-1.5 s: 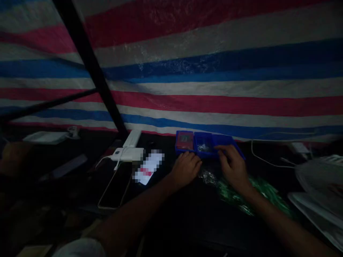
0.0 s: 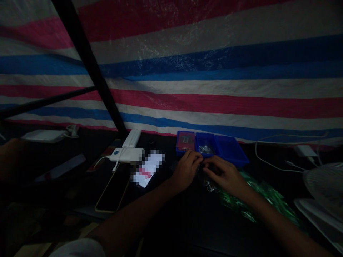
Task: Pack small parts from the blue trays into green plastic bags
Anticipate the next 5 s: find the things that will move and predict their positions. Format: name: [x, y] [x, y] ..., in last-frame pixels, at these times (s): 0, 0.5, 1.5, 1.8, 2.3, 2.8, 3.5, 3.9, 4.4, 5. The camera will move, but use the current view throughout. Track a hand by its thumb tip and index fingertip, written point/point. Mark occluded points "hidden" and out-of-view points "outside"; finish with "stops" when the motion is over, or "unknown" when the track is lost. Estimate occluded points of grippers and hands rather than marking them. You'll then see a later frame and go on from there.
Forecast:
small clear plastic bag: [202, 166] [201, 166] [205, 165] [205, 164] [205, 163] [207, 165] [205, 163] [207, 163] [205, 160] [206, 160]
left hand: [201, 159]/[203, 160] [199, 159]/[207, 157] [204, 160]/[202, 164] [202, 159]/[203, 162] [203, 159]/[206, 159] [206, 164]/[206, 163] [203, 161]/[203, 160] stops
right hand: [205, 169]/[203, 165] [203, 169]/[201, 166] [209, 163]/[208, 163] [209, 163]/[208, 161] [208, 163]/[208, 162] [210, 161]/[210, 162] [209, 162]/[208, 163] [210, 161]/[209, 162] stops

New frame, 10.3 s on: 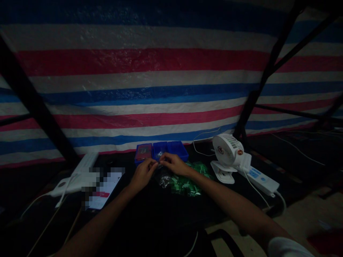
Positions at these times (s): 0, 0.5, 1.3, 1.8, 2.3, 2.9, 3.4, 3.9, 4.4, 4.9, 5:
small clear plastic bag: [159, 166] [157, 165] [159, 163] [159, 164] [159, 163] [159, 161] [164, 155] [162, 156] [164, 153] hidden hidden
left hand: [157, 164]/[157, 165] [156, 163]/[156, 164] [155, 165]/[158, 160] [156, 163]/[158, 165] [155, 164]/[157, 157] [155, 165]/[158, 160] [155, 165]/[158, 164] [157, 167]/[159, 166] [158, 168]/[160, 167] [162, 174]/[164, 168] [164, 177]/[165, 168]
right hand: [161, 163]/[160, 162] [160, 162]/[160, 162] [164, 162]/[161, 159] [161, 162]/[162, 161] [164, 162]/[160, 161] [163, 160]/[162, 160] [169, 154]/[166, 154] [167, 154]/[167, 155] [172, 152]/[168, 153] [171, 152]/[166, 149] [171, 152]/[166, 149]

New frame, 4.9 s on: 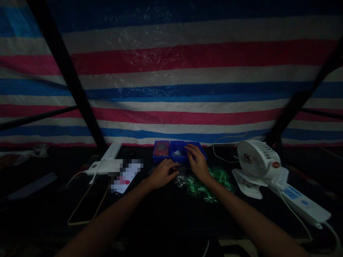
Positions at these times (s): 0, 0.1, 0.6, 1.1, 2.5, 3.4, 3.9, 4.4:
small clear plastic bag: hidden [179, 170] [178, 168] [177, 162] stops
left hand: [179, 173]/[181, 166] [180, 175]/[182, 167] [177, 168]/[178, 168] [174, 163]/[175, 161] [175, 163]/[175, 164] [175, 163]/[176, 164] [173, 161]/[175, 161] [175, 162]/[175, 164]
right hand: [189, 152]/[184, 148] [189, 152]/[184, 149] [187, 154]/[184, 153] [181, 160]/[180, 158] [180, 161]/[178, 160] [179, 162]/[177, 163] stops

